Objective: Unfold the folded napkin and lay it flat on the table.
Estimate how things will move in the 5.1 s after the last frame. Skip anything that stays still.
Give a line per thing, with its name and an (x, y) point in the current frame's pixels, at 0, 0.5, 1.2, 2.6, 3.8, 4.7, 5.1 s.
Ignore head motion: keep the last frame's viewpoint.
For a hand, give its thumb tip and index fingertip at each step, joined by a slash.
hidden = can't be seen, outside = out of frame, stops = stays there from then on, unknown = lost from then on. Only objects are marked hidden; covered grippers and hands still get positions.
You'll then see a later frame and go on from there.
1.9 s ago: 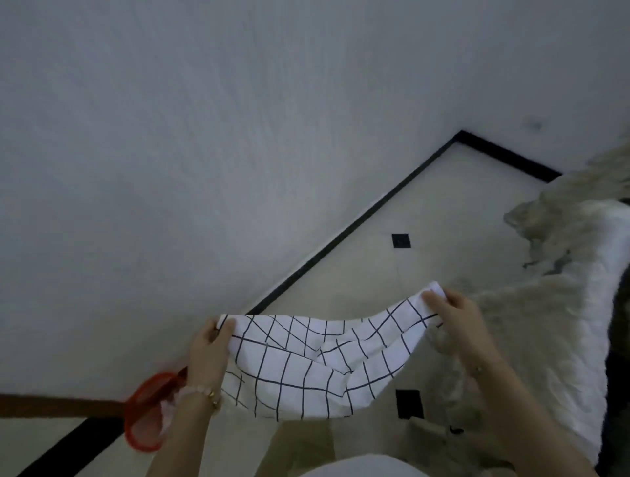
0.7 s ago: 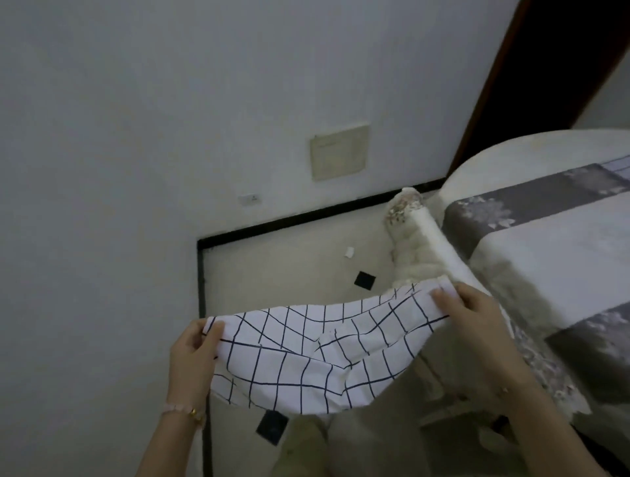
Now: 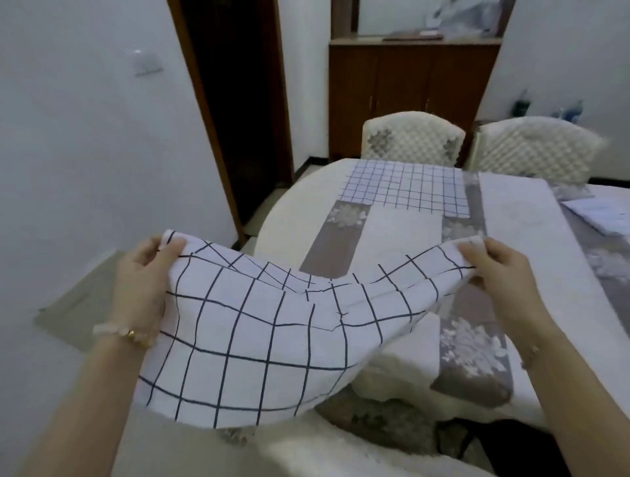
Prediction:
white grid-patterned napkin: (310, 320) (397, 257) (387, 290) (386, 295) (387, 288) (422, 277) (422, 277)
left hand: (185, 236)/(191, 241) (305, 213)/(306, 215) (316, 256)/(310, 256) (376, 275)/(383, 264) (316, 301)/(325, 287) (559, 418)/(572, 434) unknown
right hand: (460, 242)/(451, 244) (505, 231)/(503, 238) (470, 286)/(474, 293) (444, 348)/(444, 330) (448, 356)/(449, 334) outside unknown

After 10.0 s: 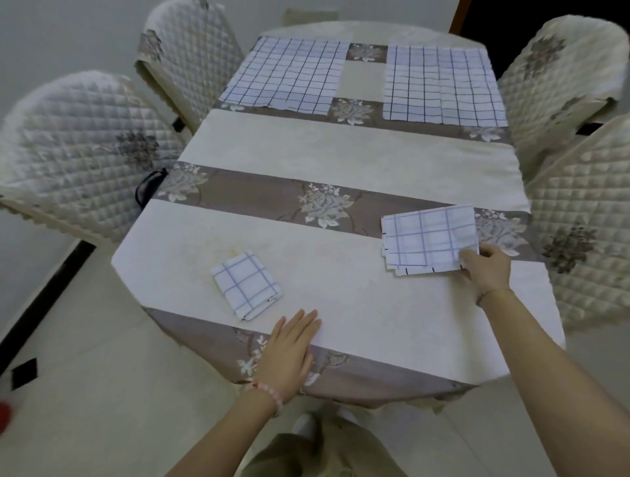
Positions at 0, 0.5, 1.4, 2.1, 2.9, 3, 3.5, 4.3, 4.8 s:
white grid-patterned napkin: (430, 239) (390, 312) (367, 350) (354, 333) (336, 333) (336, 334) (358, 331) (337, 323) (312, 316)
left hand: (305, 353)/(319, 324) (367, 328)/(373, 303) (369, 319)/(372, 336) (278, 268)/(281, 282) (416, 364)/(403, 330) (408, 352)/(403, 335) (309, 275)/(309, 288) (238, 248)/(241, 250) (214, 280)/(214, 282)
right hand: (462, 254)/(462, 249) (421, 305)/(420, 300) (382, 310)/(372, 315) (420, 312)/(407, 316) (429, 339)/(396, 330) (419, 341)/(393, 330) (425, 349)/(423, 330) (439, 275)/(434, 271) (406, 331)/(405, 333)

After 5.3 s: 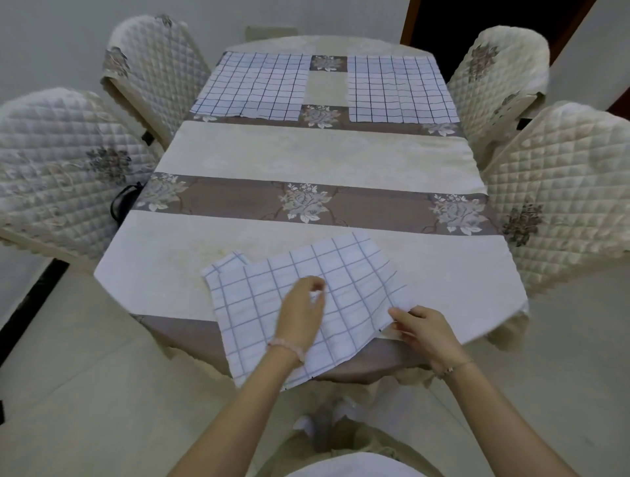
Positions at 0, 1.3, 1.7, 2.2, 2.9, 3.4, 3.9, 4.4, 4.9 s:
white grid-patterned napkin: (315, 307) (335, 284) (329, 274) (324, 282) (341, 270) (477, 371) outside outside outside
left hand: (326, 292)/(328, 284) (218, 236)/(217, 252) (204, 233)/(206, 246) (211, 255)/(212, 264) (208, 209)/(192, 225) (364, 251)/(344, 266) (540, 410)/(541, 415) outside outside
right hand: (388, 309)/(395, 320) (439, 247)/(435, 247) (428, 221)/(421, 232) (412, 273)/(409, 279) (507, 255)/(496, 261) outside outside outside outside

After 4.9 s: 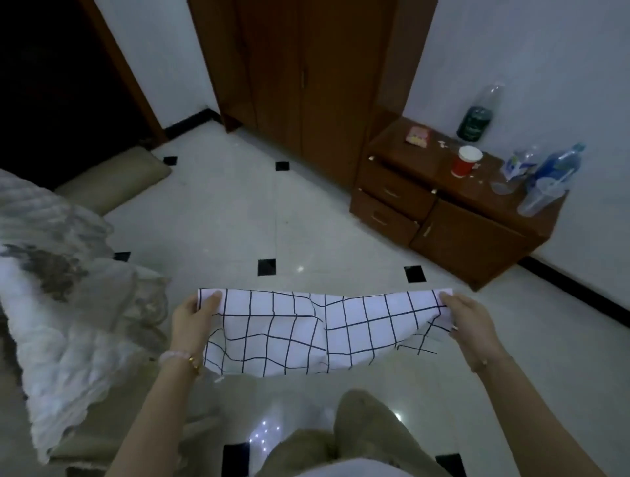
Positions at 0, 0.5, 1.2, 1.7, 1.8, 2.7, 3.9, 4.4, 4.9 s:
white grid-patterned napkin: (323, 329) (212, 200) outside outside outside outside outside outside outside
left hand: (219, 296)/(225, 297) (107, 233)/(113, 229) outside outside outside outside outside outside outside
right hand: (442, 296)/(435, 298) (277, 140)/(272, 147) outside outside outside outside outside outside outside

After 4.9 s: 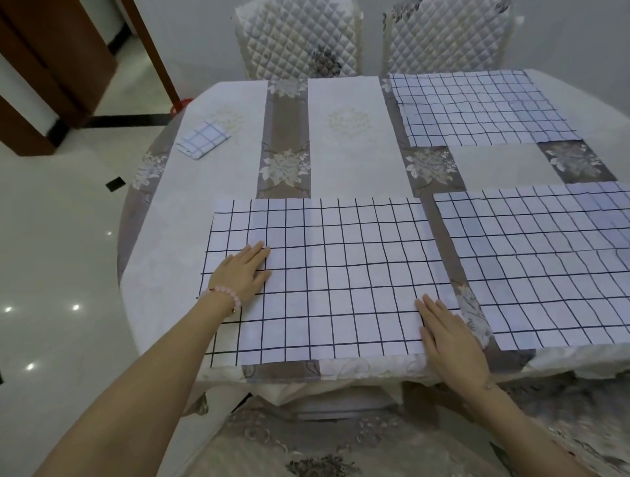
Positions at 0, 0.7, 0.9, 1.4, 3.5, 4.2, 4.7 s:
left hand: (268, 269)/(266, 245) (240, 353)/(243, 328) (233, 357)/(238, 325) (124, 455)/(134, 443) outside (20, 237)/(17, 240) (91, 172)/(89, 174)
right hand: (421, 328)/(418, 299) (397, 271)/(395, 249) (397, 268)/(395, 249) (291, 312)/(284, 325) (34, 340)/(29, 346) (109, 267)/(107, 273) (138, 147)/(136, 147)

